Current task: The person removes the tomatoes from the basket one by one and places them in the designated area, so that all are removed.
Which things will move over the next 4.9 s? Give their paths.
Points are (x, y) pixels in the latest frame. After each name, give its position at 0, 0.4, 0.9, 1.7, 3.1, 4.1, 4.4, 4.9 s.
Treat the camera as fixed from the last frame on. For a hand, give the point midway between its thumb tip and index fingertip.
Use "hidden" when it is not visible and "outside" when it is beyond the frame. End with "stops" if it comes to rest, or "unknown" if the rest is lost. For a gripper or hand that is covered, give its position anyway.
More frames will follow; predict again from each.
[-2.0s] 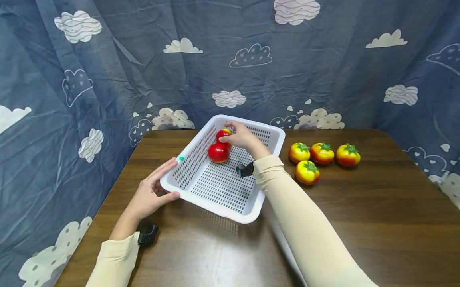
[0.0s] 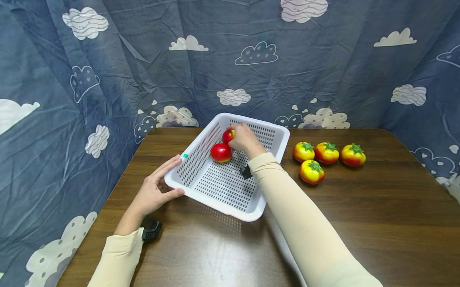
red and yellow tomato: (229, 137) (230, 137) (232, 138) (228, 141) (232, 140) (240, 138) (242, 137) (251, 134)
right hand: (236, 137) (237, 136) (241, 136) (236, 136) (237, 142) (244, 136) (246, 136) (254, 134)

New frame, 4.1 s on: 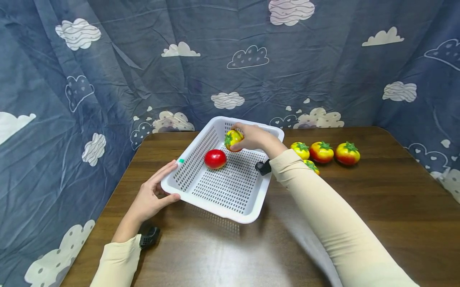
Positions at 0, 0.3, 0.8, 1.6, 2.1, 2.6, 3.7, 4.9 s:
red and yellow tomato: (234, 140) (236, 139) (244, 136) (263, 140) (273, 144) (282, 146) (311, 151) (331, 159)
right hand: (238, 139) (240, 138) (248, 136) (267, 138) (276, 141) (285, 143) (316, 148) (337, 155)

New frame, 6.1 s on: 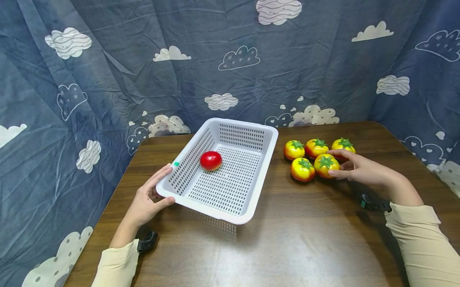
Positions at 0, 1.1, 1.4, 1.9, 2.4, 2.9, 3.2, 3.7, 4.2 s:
right hand: (333, 162) (332, 162) (331, 163) (333, 162) (333, 162) (333, 161) (336, 156) (315, 141) (275, 138)

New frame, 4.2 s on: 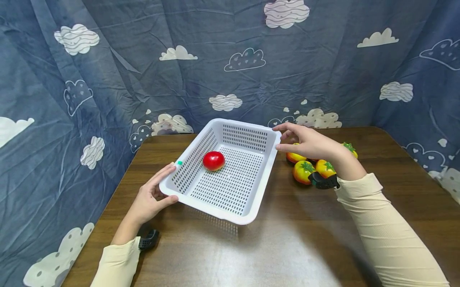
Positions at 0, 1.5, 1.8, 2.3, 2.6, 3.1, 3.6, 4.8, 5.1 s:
right hand: (279, 140) (215, 160) (215, 162) (217, 163) (217, 161) stops

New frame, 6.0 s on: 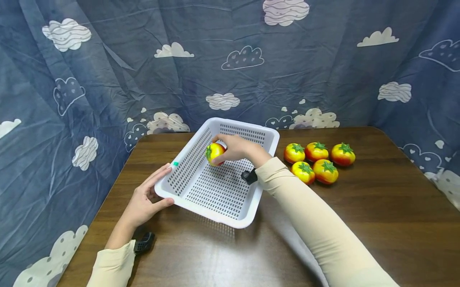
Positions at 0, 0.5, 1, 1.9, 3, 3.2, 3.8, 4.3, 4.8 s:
red and yellow tomato: (216, 154) (221, 151) (233, 147) (251, 148) (283, 144) (289, 146) (306, 149) (320, 148) (333, 150)
right hand: (220, 152) (225, 150) (238, 147) (257, 147) (290, 143) (297, 144) (315, 147) (329, 146) (342, 148)

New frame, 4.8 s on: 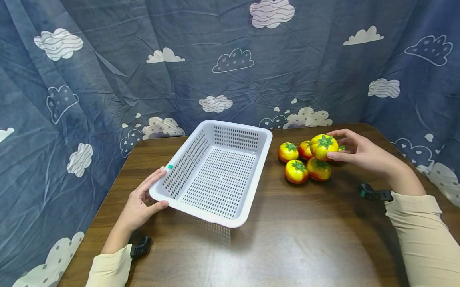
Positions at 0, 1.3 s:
red and yellow tomato: (324, 147) (344, 162)
right hand: (332, 145) (353, 159)

